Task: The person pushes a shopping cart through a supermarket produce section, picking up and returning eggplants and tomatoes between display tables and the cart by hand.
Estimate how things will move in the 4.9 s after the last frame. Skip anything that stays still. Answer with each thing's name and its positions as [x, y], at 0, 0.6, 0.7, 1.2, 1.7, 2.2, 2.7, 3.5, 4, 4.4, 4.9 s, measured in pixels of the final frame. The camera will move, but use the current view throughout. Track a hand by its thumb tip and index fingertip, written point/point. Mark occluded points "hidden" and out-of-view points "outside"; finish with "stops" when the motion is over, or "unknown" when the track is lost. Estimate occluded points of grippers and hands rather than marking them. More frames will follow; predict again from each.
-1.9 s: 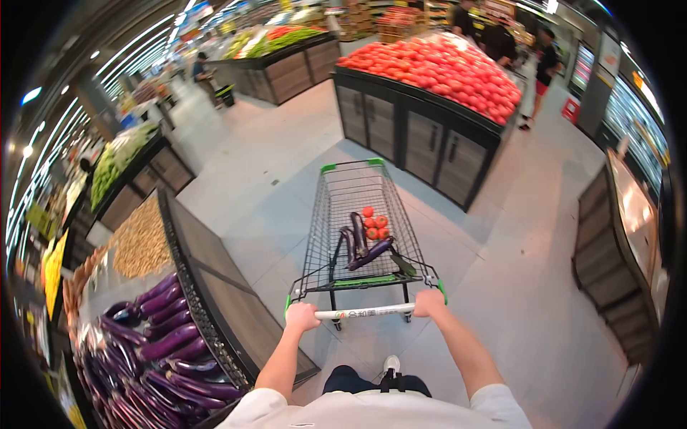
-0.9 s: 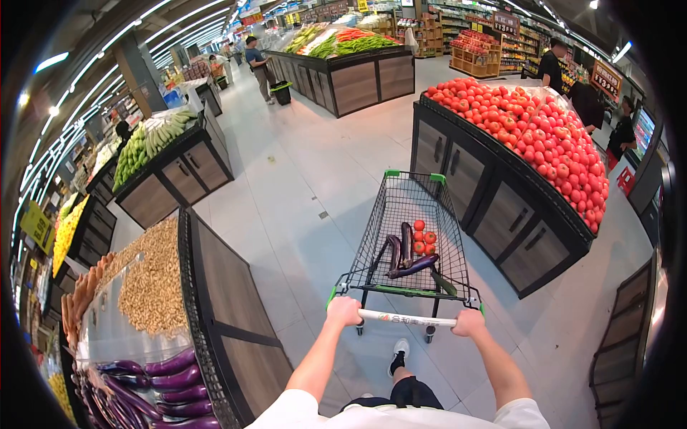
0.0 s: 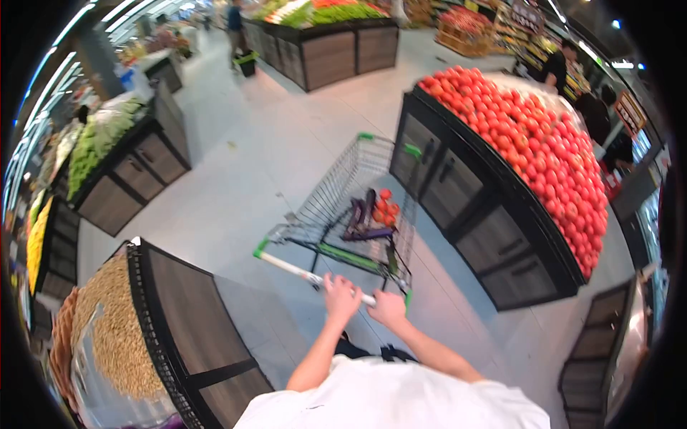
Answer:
wire shopping cart with green trim: [356, 214] [339, 199] [337, 197] [325, 188] [331, 182] [348, 165] [341, 169] stops
red tomato: hidden hidden hidden [504, 128] [504, 128] [504, 128] [503, 128] [460, 124] [416, 146] [384, 186] [385, 197]
left hand: [357, 289]/[351, 289] [287, 233]/[290, 227] [286, 225]/[285, 216] [355, 212]/[341, 205] [393, 185]/[386, 175] [434, 147]/[429, 144] [503, 124]/[498, 125] [465, 124]/[451, 124] [417, 139]/[411, 145] [391, 179]/[378, 181] [388, 195]/[381, 196]
right hand: [370, 308]/[375, 300] [358, 255]/[360, 237] [379, 244]/[381, 228] [448, 214]/[448, 209] [452, 181]/[451, 178] [494, 138]/[497, 134] [505, 132]/[509, 122] [465, 125]/[463, 111] [422, 141]/[415, 141] [412, 169]/[418, 162] [418, 170]/[419, 162]

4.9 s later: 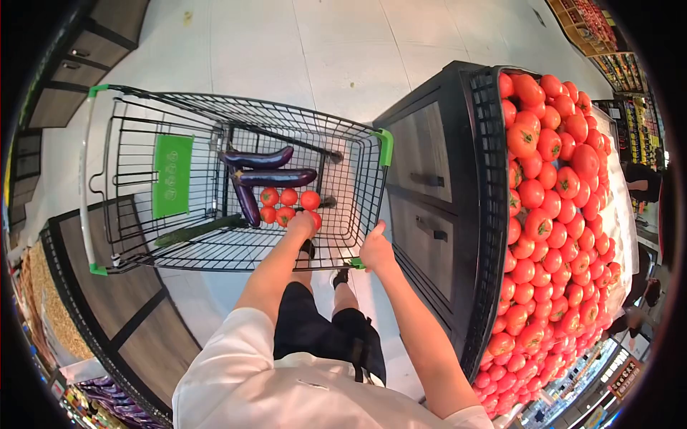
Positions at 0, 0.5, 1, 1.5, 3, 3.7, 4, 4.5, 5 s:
wire shopping cart with green trim: [245, 180] [213, 159] [198, 135] [163, 123] outside outside outside outside outside
red tomato: [311, 221] [313, 187] [300, 116] [197, 74] outside hidden hidden hidden hidden
left hand: [313, 228]/[305, 218] [263, 298]/[257, 291] [151, 321]/[142, 323] [184, 248]/[158, 253] [166, 10]/[159, 17] outside outside outside outside
right hand: [367, 245]/[384, 222] [377, 164]/[395, 151] [399, 294]/[400, 295] [297, 213]/[300, 206] outside outside outside outside unknown

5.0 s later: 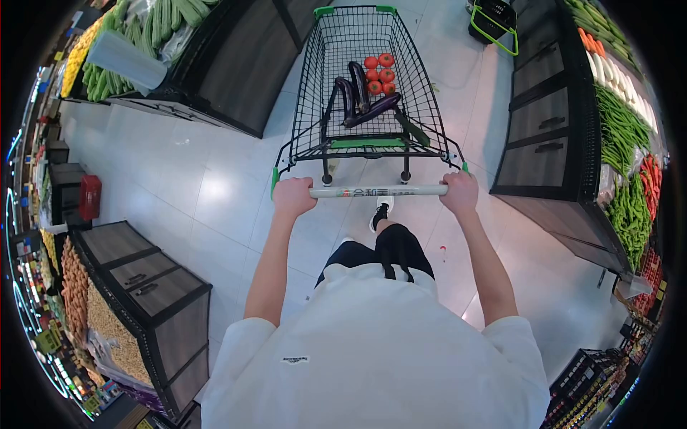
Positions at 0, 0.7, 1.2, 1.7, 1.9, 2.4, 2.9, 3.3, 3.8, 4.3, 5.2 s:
wire shopping cart with green trim: [363, 97] [367, 39] [375, 2] outside outside outside outside outside outside outside outside
red tomato: [385, 60] outside outside outside outside outside outside outside outside outside outside
left hand: [310, 196]/[307, 192] [315, 88]/[312, 86] [323, 26]/[322, 23] outside outside outside outside outside outside outside outside
right hand: [444, 185]/[446, 186] [441, 90]/[442, 90] [435, 37]/[437, 37] outside outside outside outside outside outside outside outside

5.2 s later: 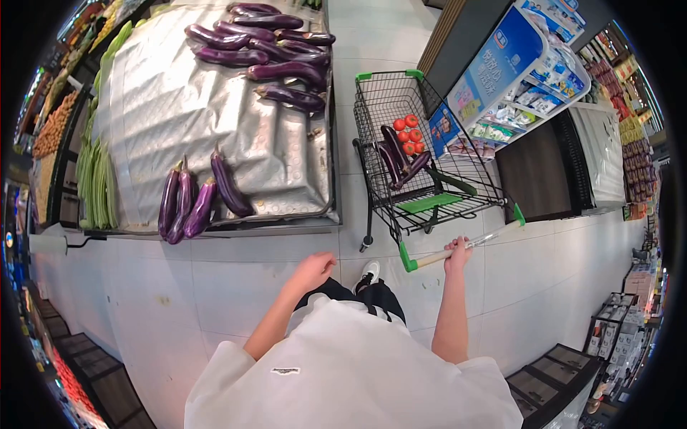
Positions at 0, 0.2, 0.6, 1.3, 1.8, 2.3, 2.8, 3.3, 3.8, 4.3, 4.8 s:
wire shopping cart with green trim: [416, 161] [415, 153] [411, 141] [417, 141] stops
red tomato: [411, 120] [414, 114] [412, 106] [403, 105] stops
long dark purple eggplant: [229, 186] [229, 186] [229, 186] [225, 186] [230, 180] [234, 178] [245, 168] [414, 186] [459, 179] [455, 148] [451, 151]
left hand: [330, 267]/[332, 264] [339, 268]/[341, 263] [331, 280]/[330, 278] [239, 214]/[222, 199] [231, 204]/[213, 192] [230, 201]/[214, 187] [265, 170]/[237, 154] [437, 177]/[441, 164] [455, 172]/[468, 158] [449, 147]/[454, 131] [451, 189]/[444, 188]
right hand: [458, 237]/[465, 237] [464, 221]/[470, 221] [469, 201]/[472, 204] [313, 211]/[306, 203] [229, 203]/[232, 191] [225, 207]/[230, 194] [342, 250]/[335, 243] [474, 248]/[468, 235] [494, 194]/[479, 201] [479, 140]/[473, 151] [464, 151]/[466, 150]

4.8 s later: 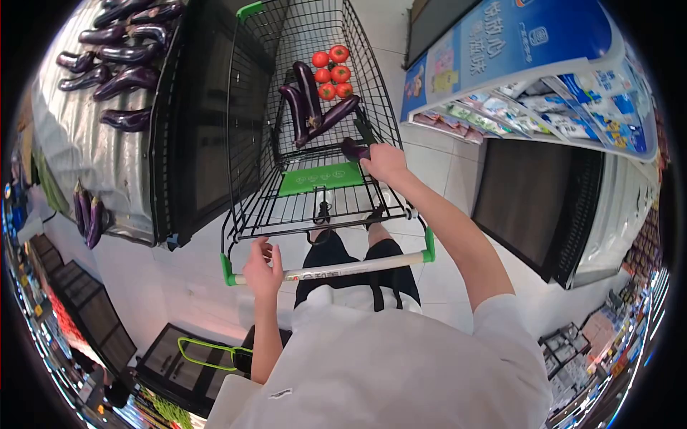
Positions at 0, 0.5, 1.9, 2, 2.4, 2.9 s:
wire shopping cart with green trim: [317, 129] [317, 129] [312, 27] [310, 14] outside outside
red tomato: [338, 54] [338, 54] [347, 1] outside outside outside
long dark purple eggplant: [357, 151] [355, 138] [357, 55] [349, 40] outside outside
left hand: [277, 247]/[269, 243] [271, 241]/[268, 242] [252, 115]/[248, 119] [255, 96]/[250, 100] [260, 24]/[251, 25] outside
right hand: [364, 164]/[375, 160] [366, 149]/[369, 144] [401, 94]/[417, 85] [405, 89]/[419, 75] [416, 38]/[423, 35] outside

